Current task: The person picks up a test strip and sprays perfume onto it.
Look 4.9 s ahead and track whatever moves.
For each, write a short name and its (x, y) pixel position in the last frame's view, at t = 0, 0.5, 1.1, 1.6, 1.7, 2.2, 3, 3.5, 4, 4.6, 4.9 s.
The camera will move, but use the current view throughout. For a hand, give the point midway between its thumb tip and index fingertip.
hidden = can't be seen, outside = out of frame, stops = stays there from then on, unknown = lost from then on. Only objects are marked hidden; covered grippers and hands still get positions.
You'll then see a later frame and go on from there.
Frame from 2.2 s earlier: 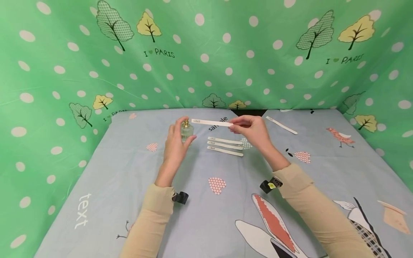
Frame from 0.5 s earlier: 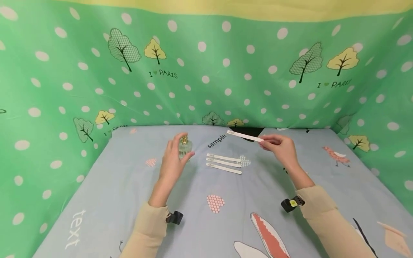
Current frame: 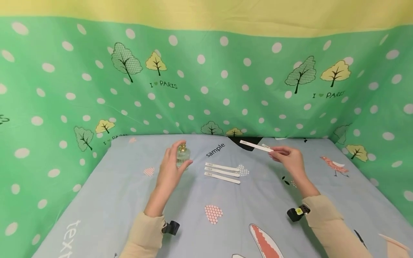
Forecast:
white paper test strip: (257, 146) (268, 148) (273, 145) (274, 146) (275, 146) (275, 147) stops
right hand: (271, 151) (280, 152) (285, 154) (288, 155) (289, 156) (290, 158) (290, 157) (286, 157) (280, 156) (273, 155) (269, 155)

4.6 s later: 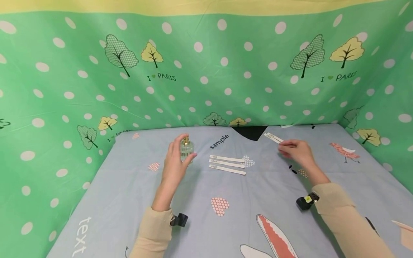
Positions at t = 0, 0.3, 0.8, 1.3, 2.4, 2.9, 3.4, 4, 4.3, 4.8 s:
right hand: (279, 146) (275, 146) (268, 147) (262, 148) (246, 152) (243, 154) (242, 156) (241, 159) stops

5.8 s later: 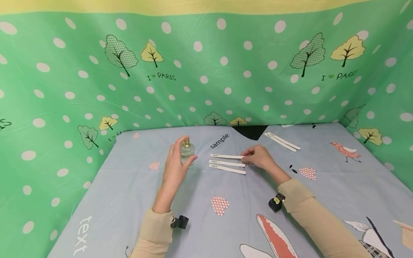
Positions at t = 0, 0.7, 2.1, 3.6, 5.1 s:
white paper test strip: (228, 156) (231, 149) (223, 145) (222, 144) (240, 141)
right hand: (241, 158) (243, 151) (237, 147) (236, 146) (254, 143)

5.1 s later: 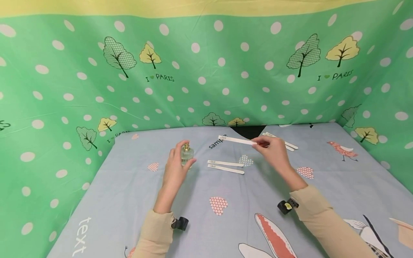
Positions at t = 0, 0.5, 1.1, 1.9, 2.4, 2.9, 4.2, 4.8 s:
white paper test strip: (237, 140) (243, 139) (249, 138) (259, 136) (266, 139) (271, 141) (270, 145) (270, 145)
right hand: (251, 143) (257, 142) (263, 141) (274, 141) (280, 143) (285, 145) (289, 149) (284, 148)

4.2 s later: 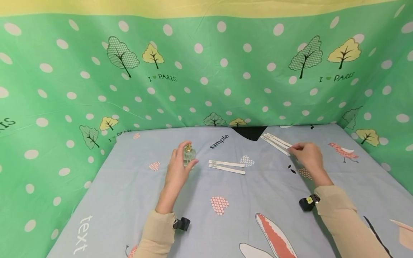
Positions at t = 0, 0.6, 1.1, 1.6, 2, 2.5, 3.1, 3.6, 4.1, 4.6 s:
right hand: (290, 150) (285, 149) (280, 148) (273, 149) (267, 149) (260, 151) (252, 154) (246, 158) (243, 162) (241, 166)

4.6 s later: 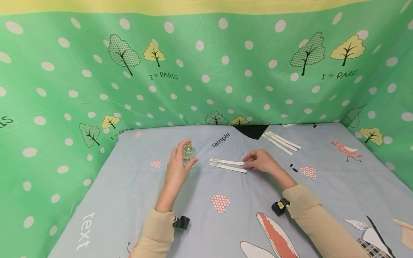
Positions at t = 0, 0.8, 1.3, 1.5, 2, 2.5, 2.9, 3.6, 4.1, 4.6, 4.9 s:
white paper test strip: (228, 162) (229, 156) (228, 146) (226, 146) (223, 145) (220, 146) (217, 146) (217, 147) (222, 144) (230, 138) (235, 138)
right hand: (242, 164) (243, 158) (242, 151) (241, 150) (238, 149) (236, 150) (234, 151) (232, 152) (237, 149) (246, 144) (251, 143)

